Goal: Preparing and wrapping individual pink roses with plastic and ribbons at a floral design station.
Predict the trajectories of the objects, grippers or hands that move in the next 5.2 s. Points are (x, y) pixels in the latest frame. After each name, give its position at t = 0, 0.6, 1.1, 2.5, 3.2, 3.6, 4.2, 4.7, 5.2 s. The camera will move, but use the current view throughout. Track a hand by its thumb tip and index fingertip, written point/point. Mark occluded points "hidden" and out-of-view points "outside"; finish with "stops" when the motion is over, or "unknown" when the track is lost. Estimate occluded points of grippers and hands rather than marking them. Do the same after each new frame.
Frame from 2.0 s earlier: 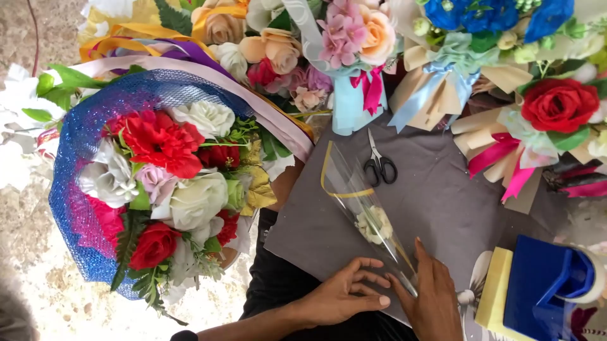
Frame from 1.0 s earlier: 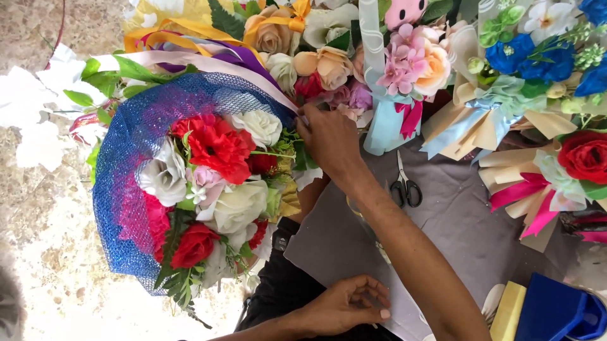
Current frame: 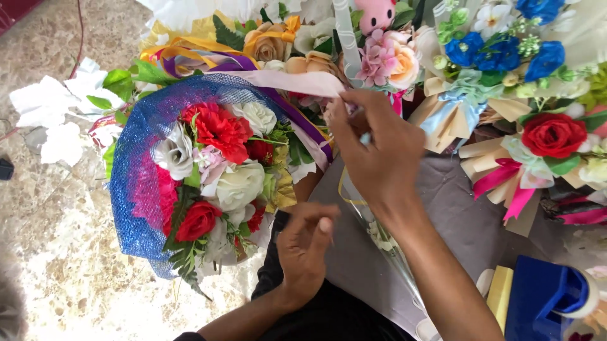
pale pink satin ribbon: (289, 81) (406, 292) (405, 325) (452, 308) (458, 310) (458, 310) (435, 303) (429, 297) (431, 304)
left hand: (325, 220)/(336, 212) (382, 233)/(395, 262) (422, 244)/(429, 267) (425, 267)/(429, 309) (450, 307)/(452, 327) (450, 309)/(456, 326) (456, 282)/(467, 288) (457, 268)/(467, 268) (442, 272)/(451, 280)
right hand: (337, 107)/(339, 104) outside outside (455, 288)/(450, 282) (457, 291)/(451, 285) (455, 292)/(450, 285) (416, 283)/(418, 285) (416, 289)/(432, 274) (440, 283)/(436, 281)

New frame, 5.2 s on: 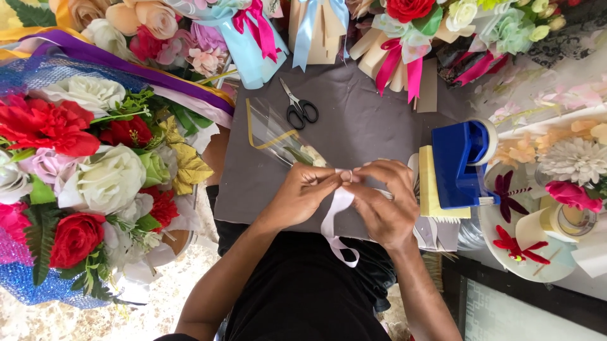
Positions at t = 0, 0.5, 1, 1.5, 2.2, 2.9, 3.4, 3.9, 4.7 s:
pale pink satin ribbon: (335, 208) (342, 209) (365, 203) (355, 248) (358, 193) (347, 180) (349, 177) stops
left hand: (347, 174)/(357, 178) (340, 189)/(345, 209) (344, 227)/(327, 244) (319, 231)/(303, 258) (358, 184)/(378, 212) (339, 156)/(368, 171) (364, 174)/(366, 136) (369, 175)/(368, 126) (369, 178)/(368, 127)
right hand: (348, 185)/(342, 185) (352, 186)/(357, 180) (384, 191)/(369, 187) (403, 275)/(390, 264) (349, 212)/(362, 176) (340, 199)/(336, 199) (345, 211)/(340, 213) (350, 222)/(345, 219) (348, 233)/(342, 234)

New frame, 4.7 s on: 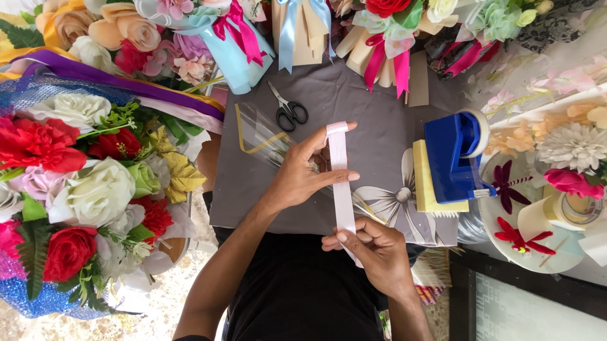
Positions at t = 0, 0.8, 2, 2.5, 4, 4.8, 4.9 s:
pale pink satin ribbon: (341, 180) (372, 167) (348, 192) (341, 175) (346, 172) (353, 173) (351, 172)
left hand: (357, 178)/(354, 127) (364, 225)/(376, 176) (367, 232)/(369, 170) (359, 209)/(357, 142) (359, 194)/(357, 143) (372, 202)/(372, 145) (369, 200)/(371, 145)
right hand: (340, 235)/(335, 235) (417, 99)/(398, 97) (343, 137)/(343, 142) (328, 187)/(325, 172) (401, 204)/(386, 210) (330, 182)/(332, 175) (335, 183)/(333, 179)

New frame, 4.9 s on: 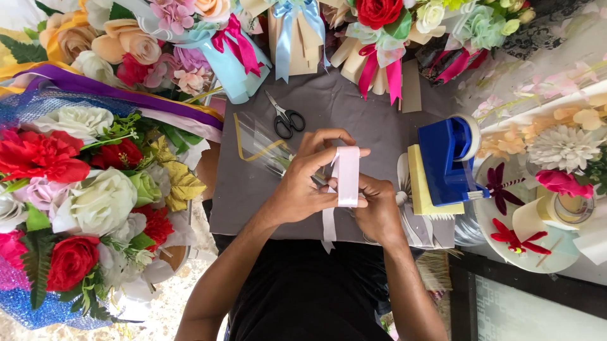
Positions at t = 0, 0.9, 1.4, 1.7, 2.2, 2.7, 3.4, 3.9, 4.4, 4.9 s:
pale pink satin ribbon: (347, 178) (330, 175) (356, 188) (356, 189) (349, 195) (336, 181) (353, 172) (348, 178) (351, 201) (343, 194)
left hand: (365, 204)/(366, 151) (345, 174)/(342, 130) (360, 219)/(360, 183) (365, 228)/(355, 195) (366, 224)/(360, 186) (357, 203)/(354, 147) (366, 200)/(358, 178) (351, 200)/(359, 175) (366, 228)/(369, 177) (359, 219)/(355, 177)
right hand: (332, 189)/(330, 185) (342, 257)/(338, 260) (407, 115)/(393, 124) (375, 120)/(365, 128) (382, 143)/(348, 148) (337, 206)/(338, 203) (325, 201)/(329, 199) (308, 246)/(337, 184) (358, 229)/(335, 214) (383, 220)/(388, 221)

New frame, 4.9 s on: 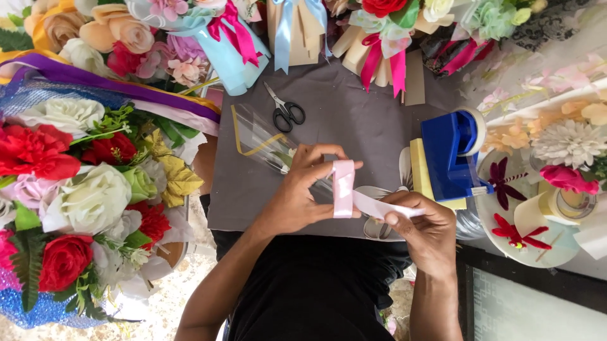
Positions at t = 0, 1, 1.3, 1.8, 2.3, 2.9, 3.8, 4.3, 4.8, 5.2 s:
pale pink satin ribbon: (344, 189) (353, 193) (352, 199) (355, 193) (349, 184) (350, 184) (346, 194) (344, 193) (344, 188) (341, 193)
left hand: (361, 215)/(357, 173) (366, 225)/(349, 203) (367, 223)/(355, 202) (357, 208)/(348, 195) (361, 203)/(353, 180) (358, 198)/(353, 178) (358, 208)/(354, 182) (357, 208)/(351, 183) (355, 203)/(348, 185) (357, 217)/(351, 186)
right hand: (385, 216)/(390, 217) (358, 198)/(357, 190) (353, 202)/(357, 203) (347, 204)/(349, 188) (364, 184)/(359, 179) (373, 192)/(371, 188) (357, 211)/(351, 201) (353, 203)/(349, 201) (355, 206)/(348, 211) (357, 200)/(350, 194)

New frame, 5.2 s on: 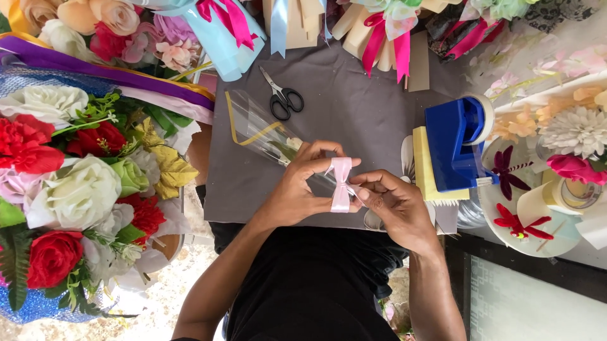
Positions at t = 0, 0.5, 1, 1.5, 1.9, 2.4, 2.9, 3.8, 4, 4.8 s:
pale pink satin ribbon: (341, 185) (343, 185) (337, 187) (343, 190) (342, 191) (341, 194) (333, 197) (336, 212) (329, 224) (337, 208)
left hand: (358, 210)/(352, 177) (355, 203)/(345, 182) (352, 215)/(350, 178) (354, 207)/(346, 184) (356, 213)/(352, 184) (355, 215)/(356, 182) (336, 212)/(336, 181) (338, 220)/(339, 193) (330, 229)/(330, 208) (336, 215)/(340, 204)
right hand: (358, 192)/(351, 185) (349, 198)/(345, 202) (353, 199)/(348, 194) (348, 196)/(346, 202) (354, 193)/(353, 200) (353, 179)/(353, 182) (357, 192)/(363, 194) (345, 211)/(342, 193) (338, 219)/(335, 213) (341, 200)/(340, 181)

